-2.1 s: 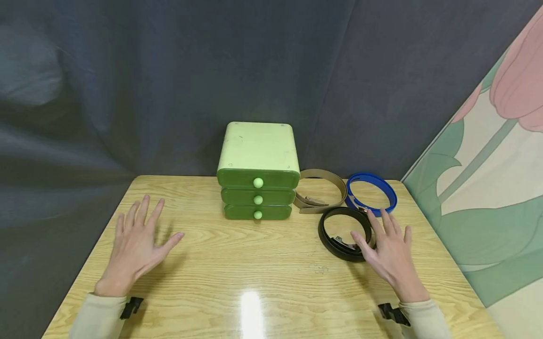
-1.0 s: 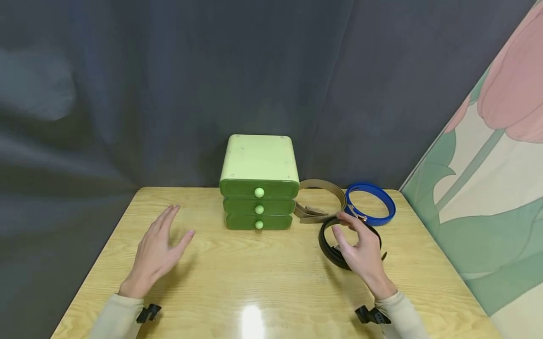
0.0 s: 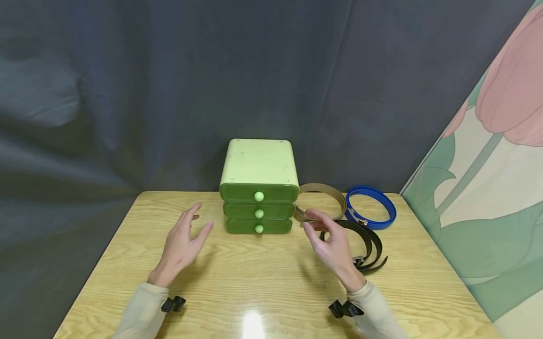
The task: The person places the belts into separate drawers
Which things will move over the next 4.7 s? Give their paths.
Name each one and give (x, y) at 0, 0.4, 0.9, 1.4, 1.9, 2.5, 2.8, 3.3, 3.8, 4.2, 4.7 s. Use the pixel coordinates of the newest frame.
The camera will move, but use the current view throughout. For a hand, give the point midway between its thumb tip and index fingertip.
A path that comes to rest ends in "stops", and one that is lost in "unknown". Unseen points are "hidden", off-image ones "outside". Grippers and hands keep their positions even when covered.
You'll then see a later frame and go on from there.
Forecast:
left hand: (212, 212) (216, 208) (220, 204) (224, 203) (231, 202) (231, 201) (230, 201) (231, 202) (230, 201) (222, 195) (223, 195)
right hand: (312, 218) (308, 215) (295, 211) (286, 208) (278, 205) (270, 199) (267, 199) (264, 197) (265, 200) (264, 205) (265, 211)

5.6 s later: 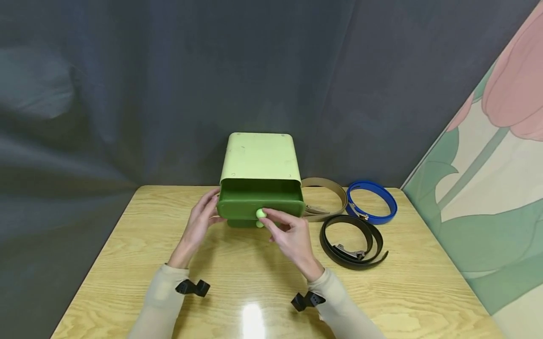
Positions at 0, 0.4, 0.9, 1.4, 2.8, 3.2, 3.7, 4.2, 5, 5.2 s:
right hand: (266, 216) (267, 220) (268, 228) (268, 233) (283, 240) (306, 234) (335, 225) (355, 224) (354, 241) (354, 245)

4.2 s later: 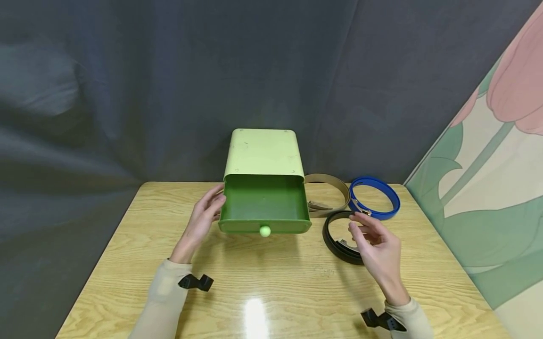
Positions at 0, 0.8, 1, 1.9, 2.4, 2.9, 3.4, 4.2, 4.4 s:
right hand: (358, 220) (357, 236) (357, 241) (352, 251) (352, 252) (353, 251) (355, 248) (354, 246) (357, 244)

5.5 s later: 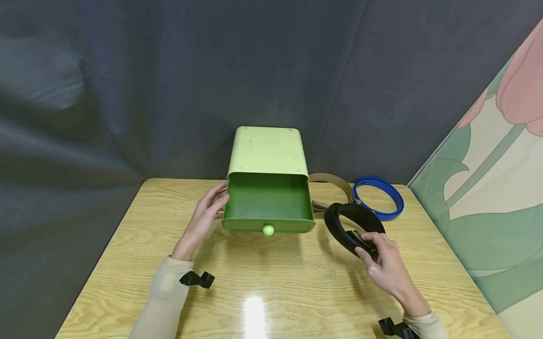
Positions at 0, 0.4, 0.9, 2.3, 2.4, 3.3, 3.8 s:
coiled black belt: (355, 231) (355, 226) (356, 223) (345, 208) (344, 208) (319, 208) (304, 207)
right hand: (364, 244) (366, 241) (369, 240) (361, 229) (358, 228) (325, 231) (309, 229)

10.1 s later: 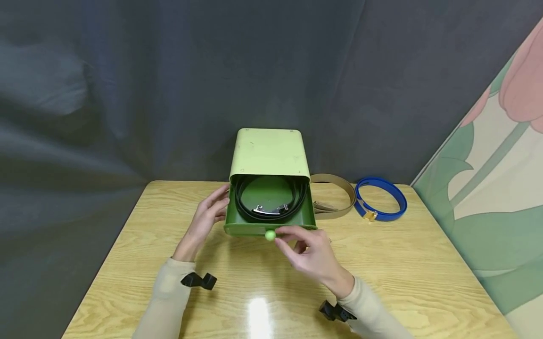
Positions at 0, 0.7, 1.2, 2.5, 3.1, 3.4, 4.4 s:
green top drawer with round knob: (270, 211) (270, 211) (271, 208) (270, 203) (270, 204) (270, 203) (270, 199)
right hand: (281, 239) (276, 238) (278, 229) (277, 217) (276, 216) (276, 216) (275, 210)

